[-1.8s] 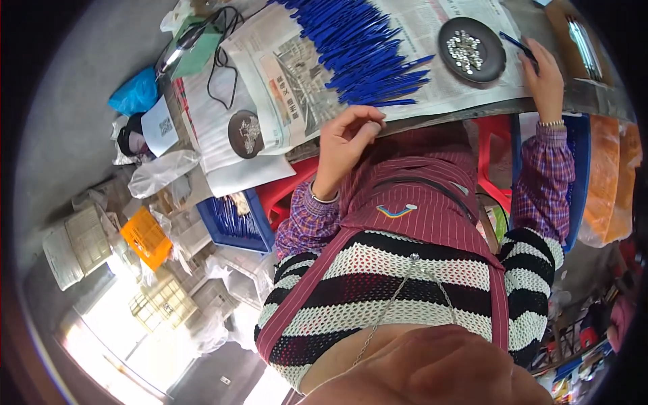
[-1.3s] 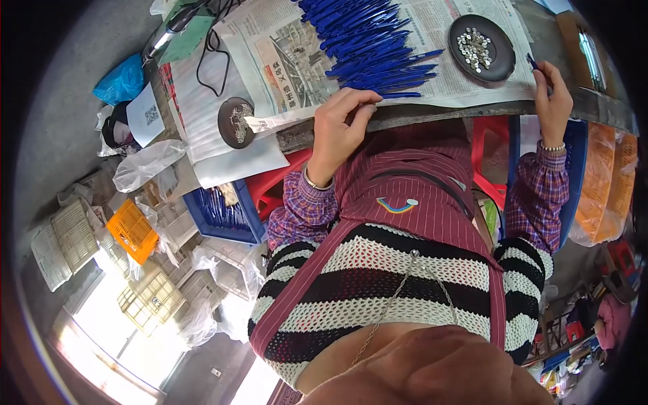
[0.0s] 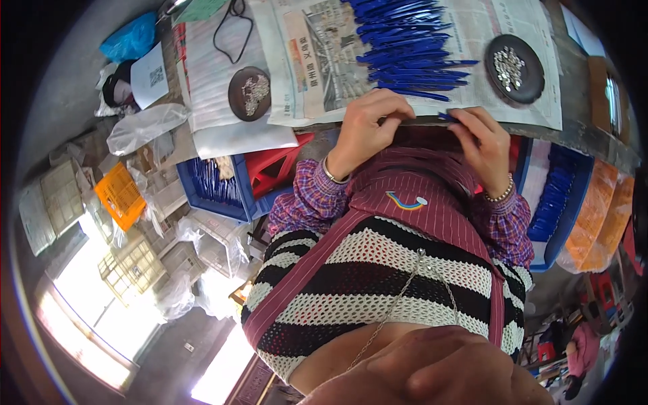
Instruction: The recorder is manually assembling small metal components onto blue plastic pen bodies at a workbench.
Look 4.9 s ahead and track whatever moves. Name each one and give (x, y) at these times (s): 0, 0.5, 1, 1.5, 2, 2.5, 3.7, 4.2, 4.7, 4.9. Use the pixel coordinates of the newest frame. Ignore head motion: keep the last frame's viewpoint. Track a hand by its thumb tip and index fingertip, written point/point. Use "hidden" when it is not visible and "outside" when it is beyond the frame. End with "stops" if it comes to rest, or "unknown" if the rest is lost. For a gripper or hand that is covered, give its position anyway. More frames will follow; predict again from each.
blue plastic pen body: (448, 117) (555, 76) (553, 88) (562, 97) stops
blue plastic pen body: (421, 94) (424, 95) (423, 102) (449, 125) (439, 132) (434, 125) (443, 120) (451, 122) (457, 158) (465, 154)
left hand: (395, 116)/(405, 112) (404, 99)/(413, 93) (410, 100)/(414, 94) (427, 127)/(432, 115) (257, 97)/(247, 80) (257, 90)/(254, 86) (427, 115)/(428, 107) (424, 114)/(422, 100) (426, 129)/(427, 114) (436, 126)/(435, 113)
right hand: (456, 126)/(456, 112) (555, 83)/(559, 76) (551, 92)/(555, 83) (442, 132)/(438, 116) (436, 133)/(429, 127) (434, 132)/(424, 126) (441, 129)/(439, 116) (443, 130)/(446, 118) (434, 140)/(426, 136) (443, 137)/(434, 133)

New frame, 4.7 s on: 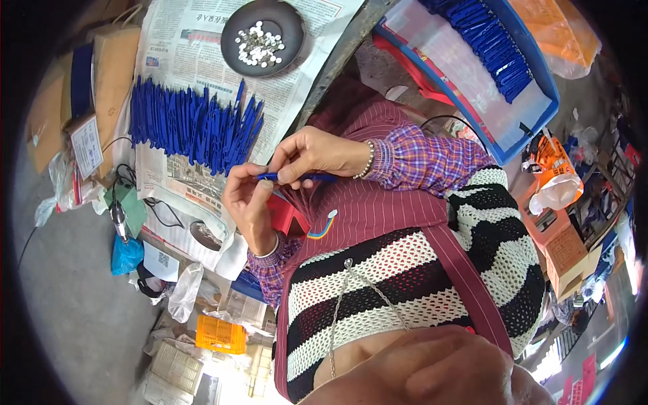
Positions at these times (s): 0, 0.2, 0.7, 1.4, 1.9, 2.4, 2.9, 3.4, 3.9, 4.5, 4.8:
blue plastic pen body: (297, 177) (296, 168) (276, 162) (281, 162) (292, 139) (314, 126) (323, 128) (326, 128) stops
left hand: (267, 179)/(258, 169) (269, 169)/(260, 161) (267, 166)/(260, 154) (277, 168)/(270, 157) (287, 140)/(281, 128) (283, 126)/(277, 114) (296, 128)/(288, 116) (299, 129)/(294, 115) (303, 129)/(296, 117) (305, 126)/(300, 115) (308, 126)/(302, 116)
right hand: (280, 178)/(277, 178) (281, 170)/(277, 170) (281, 165)/(278, 162) (290, 166)/(287, 162) (309, 142)/(303, 136) (521, 69)/(521, 61) (513, 67)/(515, 60) (514, 66)/(514, 60) (514, 67)/(514, 61) (514, 68)/(516, 63) (519, 65)/(520, 62)

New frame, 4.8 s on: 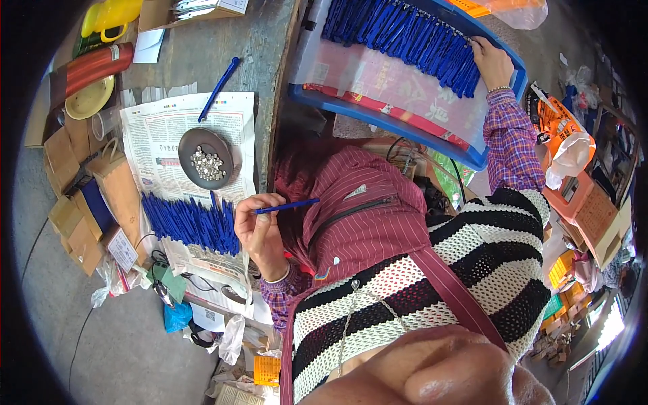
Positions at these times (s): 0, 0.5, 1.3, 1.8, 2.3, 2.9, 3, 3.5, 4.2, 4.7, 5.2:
blue plastic pen body: (287, 207) (289, 204) (289, 204) (290, 204) (294, 202) (293, 206) (294, 206) (296, 207) (296, 208) (297, 207) (302, 205)
left hand: (266, 212)/(261, 204) (269, 211)/(264, 202) (271, 211)/(265, 201) (271, 211)/(267, 201) (275, 207)/(271, 198) (275, 211)/(272, 203) (275, 211)/(272, 203) (277, 212)/(273, 204) (279, 212)/(274, 204) (280, 212)/(276, 203) (285, 209)/(282, 201)
right hand: (475, 43)/(476, 39) (472, 41)/(471, 39) (470, 40)/(473, 42) (471, 41)/(475, 42) (470, 44)/(472, 43) (470, 37)/(472, 36) (469, 35)/(472, 34) (466, 32)/(469, 30) stops

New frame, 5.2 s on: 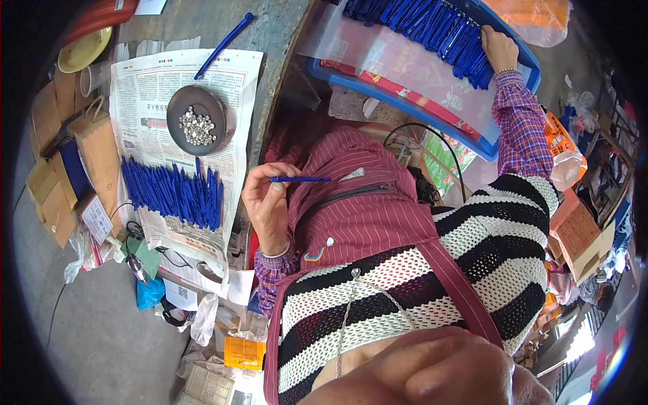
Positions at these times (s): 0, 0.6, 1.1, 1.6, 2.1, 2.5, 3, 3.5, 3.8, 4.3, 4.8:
blue plastic pen body: (300, 179) (301, 183) (300, 183) (304, 184) (301, 191) (300, 181) (303, 181) (264, 174) (256, 186) (258, 188) (250, 190)
left hand: (280, 182)/(277, 173) (281, 186)/(278, 177) (281, 186)/(278, 177) (292, 185)/(289, 173) (289, 194)/(286, 182) (282, 185)/(278, 174) (285, 185)/(281, 174) (265, 181)/(265, 169) (257, 192)/(250, 181) (262, 195)/(255, 186) (255, 199)/(246, 187)
right hand: (484, 31)/(486, 28) (483, 32)/(486, 30) (488, 35)/(495, 36) (413, 20)/(411, 11) (259, 43)/(253, 33) (460, 76)/(463, 72) (460, 64)/(464, 62) (368, 72)/(357, 67) (274, 112)/(255, 120) (256, 105)/(236, 106) (259, 164)/(256, 162)

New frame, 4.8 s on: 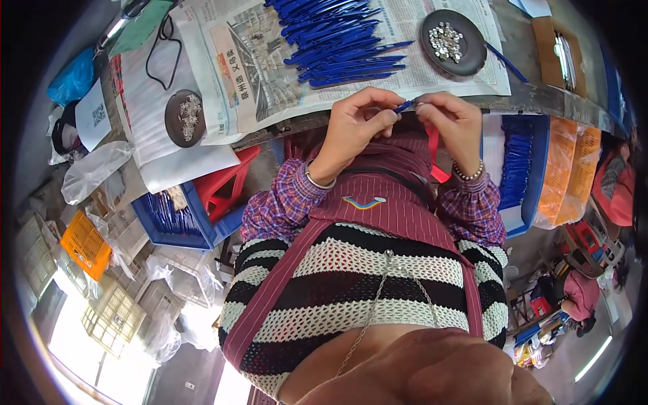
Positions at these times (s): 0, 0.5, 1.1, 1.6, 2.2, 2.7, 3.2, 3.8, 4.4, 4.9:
blue plastic pen body: (402, 107) (408, 112) (409, 113) (410, 114) (396, 94) (399, 98) (408, 112) (404, 106) (440, 129) (502, 205)
left hand: (397, 116)/(399, 102) (401, 121)/(406, 108) (398, 121)/(405, 109) (398, 119)/(405, 111) (384, 102)/(393, 89) (387, 107)/(394, 97) (399, 114)/(405, 102) (395, 114)/(401, 103) (408, 122)/(414, 101) (405, 121)/(413, 108)
right hand: (424, 106)/(422, 102) (414, 117)/(413, 112) (414, 120)/(414, 115) (417, 115)/(417, 116) (406, 98)/(398, 100) (417, 97)/(417, 87) (416, 110)/(413, 113) (412, 110)/(411, 115) (461, 110)/(445, 105) (512, 197)/(516, 195)

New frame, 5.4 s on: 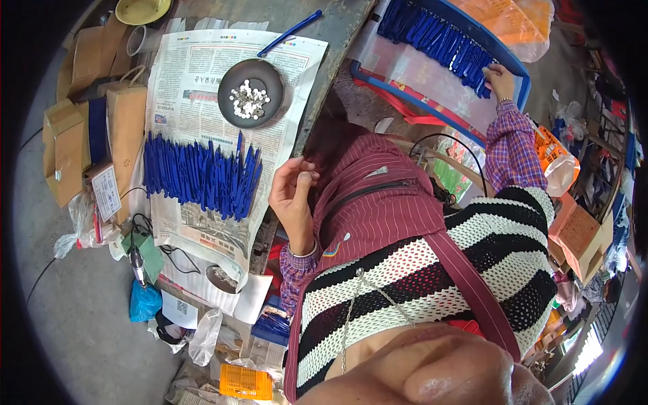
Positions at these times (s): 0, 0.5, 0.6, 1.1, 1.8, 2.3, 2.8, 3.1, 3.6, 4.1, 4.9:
blue plastic pen body: (290, 32) (290, 32) (290, 32) (275, 43) (363, 100) (331, 116) (309, 158) (308, 161) (308, 161) (304, 162) (303, 151)
left hand: (307, 173)/(300, 159) (309, 175)/(304, 161) (313, 174)/(308, 160) (319, 181)/(317, 169) (271, 40)/(264, 34) (291, 96)/(289, 90) (287, 171)/(286, 162) (285, 172)/(282, 163) (285, 173)/(283, 162) (282, 173)/(286, 166) (297, 168)/(276, 143)
right hand: (483, 71)/(487, 69) (476, 84)/(483, 91) (472, 76)/(478, 81) (295, 39)/(285, 31) (359, 97)/(352, 98) (338, 117)/(330, 114) (317, 156)/(309, 149) (316, 158)/(308, 151) (316, 159)/(308, 152) (315, 158)/(305, 151) (304, 151)/(297, 148)

